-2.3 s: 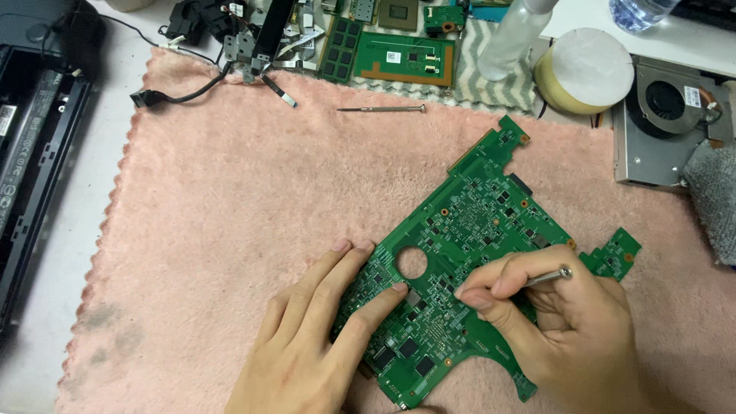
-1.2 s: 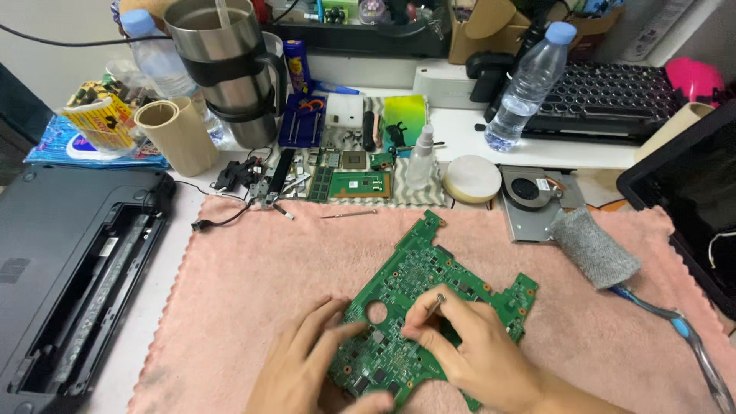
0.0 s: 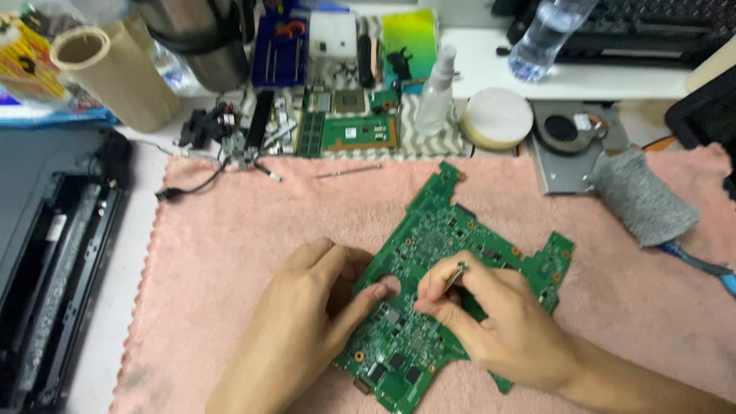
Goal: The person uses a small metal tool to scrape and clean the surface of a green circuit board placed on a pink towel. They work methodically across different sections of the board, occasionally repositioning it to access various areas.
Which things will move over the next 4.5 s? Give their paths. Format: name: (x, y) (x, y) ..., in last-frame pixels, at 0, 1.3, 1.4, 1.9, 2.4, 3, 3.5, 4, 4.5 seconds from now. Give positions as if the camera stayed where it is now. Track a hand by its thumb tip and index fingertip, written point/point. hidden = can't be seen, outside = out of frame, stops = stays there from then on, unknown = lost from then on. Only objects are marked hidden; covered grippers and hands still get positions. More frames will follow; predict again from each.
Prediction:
small metal screwdriver: (449, 282) (450, 281) (447, 283) (450, 281) (451, 274) (483, 250) (464, 275) stops
right hand: (424, 301)/(434, 299) (432, 296)/(430, 296) (428, 301)/(427, 301) (427, 298)/(428, 298) (422, 296)/(434, 285) (453, 271)/(463, 263) (434, 293)/(449, 284) (436, 294)/(449, 284) (432, 294)/(437, 279)

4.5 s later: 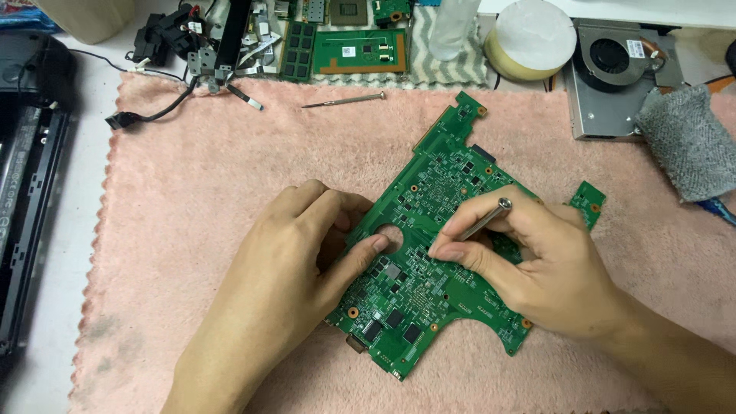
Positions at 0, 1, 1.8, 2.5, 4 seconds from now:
right hand: (440, 248)/(448, 232) (456, 246)/(471, 242) (450, 239)/(464, 239) (453, 241)/(463, 238) (442, 245)/(458, 240)

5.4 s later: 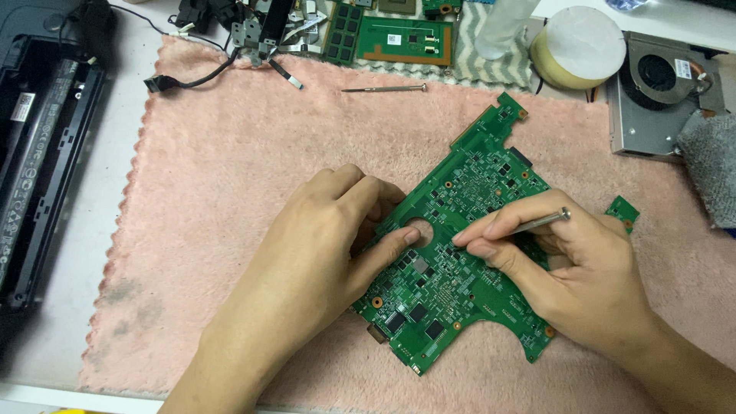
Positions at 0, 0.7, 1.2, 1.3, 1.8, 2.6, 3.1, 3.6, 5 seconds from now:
right hand: (476, 241)/(491, 236) (477, 241)/(481, 234) (479, 237)/(491, 231) (474, 244)/(482, 239) (469, 242)/(479, 240) (468, 243)/(480, 239) (469, 246)/(483, 242) (467, 244)/(482, 242) (462, 248)/(477, 252)

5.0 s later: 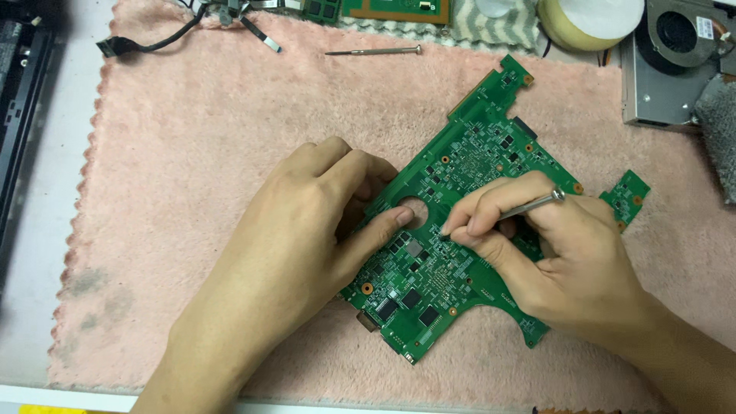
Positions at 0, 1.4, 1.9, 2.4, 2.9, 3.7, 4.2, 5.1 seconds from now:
small metal screwdriver: (506, 214) (507, 214) (523, 213) (521, 216) (517, 215) (515, 217) (519, 217) (522, 204)
left hand: (417, 217)/(393, 198) (419, 217)/(394, 198) (420, 216)/(397, 199) (417, 217)/(393, 200) (420, 217)/(397, 198) (420, 216)/(395, 199) (418, 217)/(398, 198) (421, 216)/(409, 182)
right hand: (458, 229)/(475, 233) (459, 232)/(474, 236) (472, 228)/(485, 229) (469, 227)/(486, 231) (466, 231)/(482, 233) (466, 232)/(481, 236) (470, 230)/(486, 234) (485, 218)/(487, 221)

